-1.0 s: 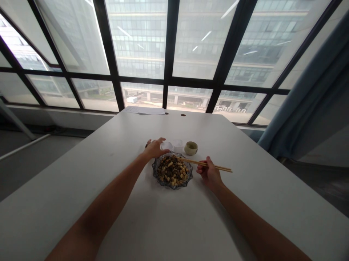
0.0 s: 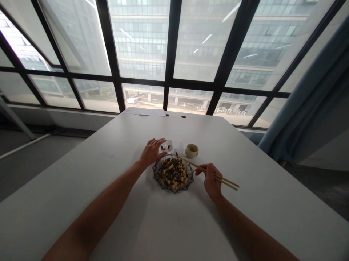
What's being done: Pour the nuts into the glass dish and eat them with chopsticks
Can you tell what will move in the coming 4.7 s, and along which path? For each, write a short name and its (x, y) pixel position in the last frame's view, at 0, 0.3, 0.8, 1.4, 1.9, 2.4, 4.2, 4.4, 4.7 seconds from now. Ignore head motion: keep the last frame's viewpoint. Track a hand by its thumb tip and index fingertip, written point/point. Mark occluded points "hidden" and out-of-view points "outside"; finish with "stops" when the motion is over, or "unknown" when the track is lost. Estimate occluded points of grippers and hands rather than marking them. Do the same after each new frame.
pair of wooden chopsticks: (209, 173) (208, 167) (204, 162) (208, 156) (204, 164) (207, 173) (209, 172) (203, 174) (208, 172)
left hand: (167, 152)/(166, 141) (167, 152)/(166, 141) (167, 153)/(166, 142) (167, 150)/(165, 143) (164, 150)/(164, 144) (155, 154)/(148, 141) (155, 155)/(150, 145) stops
right hand: (210, 163)/(200, 167) (213, 158)/(205, 165) (202, 154)/(195, 158) (205, 147)/(198, 156) (200, 156)/(196, 163) (202, 162)/(197, 174) (200, 163)/(197, 173) (195, 165)/(198, 178) (200, 161)/(196, 174)

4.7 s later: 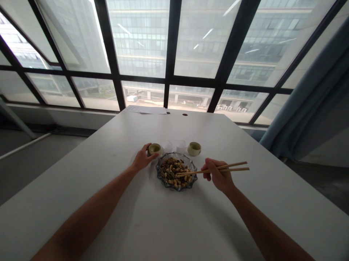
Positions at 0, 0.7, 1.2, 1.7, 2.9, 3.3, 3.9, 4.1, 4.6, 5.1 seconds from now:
pair of wooden chopsticks: (213, 170) (207, 168) (207, 170) (200, 174) (201, 175) (207, 167) stops
right hand: (204, 160)/(200, 173) (201, 160)/(197, 168) (199, 163)/(197, 165) (192, 172)/(191, 171) (191, 168)/(191, 172) (202, 159)/(198, 165) (203, 157)/(200, 164) (205, 157)/(202, 164) (207, 156)/(203, 164) (208, 155)/(203, 163)

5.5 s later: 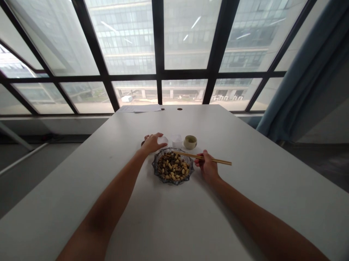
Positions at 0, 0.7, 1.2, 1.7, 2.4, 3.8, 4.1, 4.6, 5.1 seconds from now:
pair of wooden chopsticks: (203, 157) (208, 152) (219, 150) (210, 164) (229, 146) (218, 152) (203, 159) (197, 159) (202, 155)
left hand: (166, 144)/(164, 136) (164, 145)/(163, 134) (179, 144)/(179, 131) (177, 141)/(181, 128) (194, 146)/(190, 134) (183, 143)/(181, 133) (153, 142)/(151, 136) (150, 150)/(145, 140) (150, 151)/(145, 141)
right hand: (204, 147)/(199, 156) (210, 142)/(205, 151) (223, 139)/(214, 146) (202, 159)/(199, 160) (234, 136)/(224, 142) (212, 143)/(205, 152) (194, 153)/(194, 159) (189, 155)/(190, 160) (198, 148)/(194, 154)

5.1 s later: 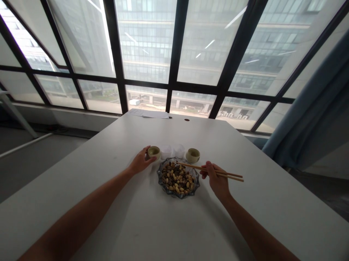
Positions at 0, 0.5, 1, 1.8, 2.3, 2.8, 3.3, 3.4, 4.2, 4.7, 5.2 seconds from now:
pair of wooden chopsticks: (210, 170) (211, 167) (211, 167) (226, 170) (220, 171) (213, 174) (209, 176) (212, 175) (204, 181) (211, 177) (209, 174)
right hand: (207, 162)/(201, 168) (214, 158)/(210, 165) (214, 159)/(207, 166) (219, 162)/(215, 164) (219, 162)/(210, 169) (204, 167)/(202, 174) (200, 169)/(198, 177) (204, 167)/(201, 175) (197, 172)/(197, 183) (210, 163)/(204, 176) (204, 165)/(199, 174)

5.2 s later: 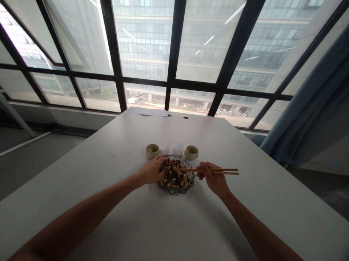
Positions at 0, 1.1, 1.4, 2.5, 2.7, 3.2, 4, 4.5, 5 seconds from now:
pair of wooden chopsticks: (206, 170) (206, 174) (209, 169) (214, 170) (214, 170) (208, 179) (216, 166) (185, 155) (216, 169)
left hand: (163, 172)/(168, 160) (161, 158)/(161, 155) (155, 152)/(151, 142) (153, 155)/(147, 142) (151, 153)/(144, 142) (166, 150)/(164, 137) (166, 154)/(170, 141) (166, 153)/(171, 141) (166, 151)/(165, 141)
right hand: (201, 162)/(197, 170) (197, 167)/(196, 176) (204, 162)/(200, 169) (209, 161)/(203, 165) (209, 161)/(203, 165) (198, 173)/(195, 174) (214, 157)/(206, 161) (180, 152)/(179, 157) (211, 158)/(205, 168)

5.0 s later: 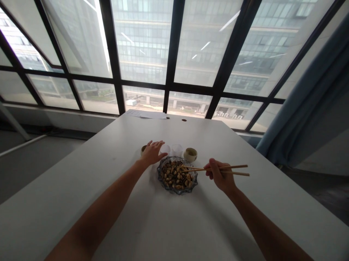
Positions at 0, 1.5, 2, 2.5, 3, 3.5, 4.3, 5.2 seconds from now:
pair of wooden chopsticks: (215, 170) (203, 173) (207, 170) (209, 167) (203, 171) (208, 170) (206, 169) (207, 166)
left hand: (166, 153)/(165, 143) (166, 172)/(169, 161) (160, 170)/(168, 162) (161, 169)/(168, 161) (163, 169)/(168, 162) (162, 169)/(168, 162) (158, 168)/(167, 162) (153, 156)/(154, 154)
right hand: (210, 159)/(204, 170) (192, 169)/(194, 178) (200, 162)/(197, 172) (201, 160)/(198, 169) (195, 165)/(196, 174) (200, 162)/(198, 171) (197, 163)/(199, 174) (207, 158)/(203, 166)

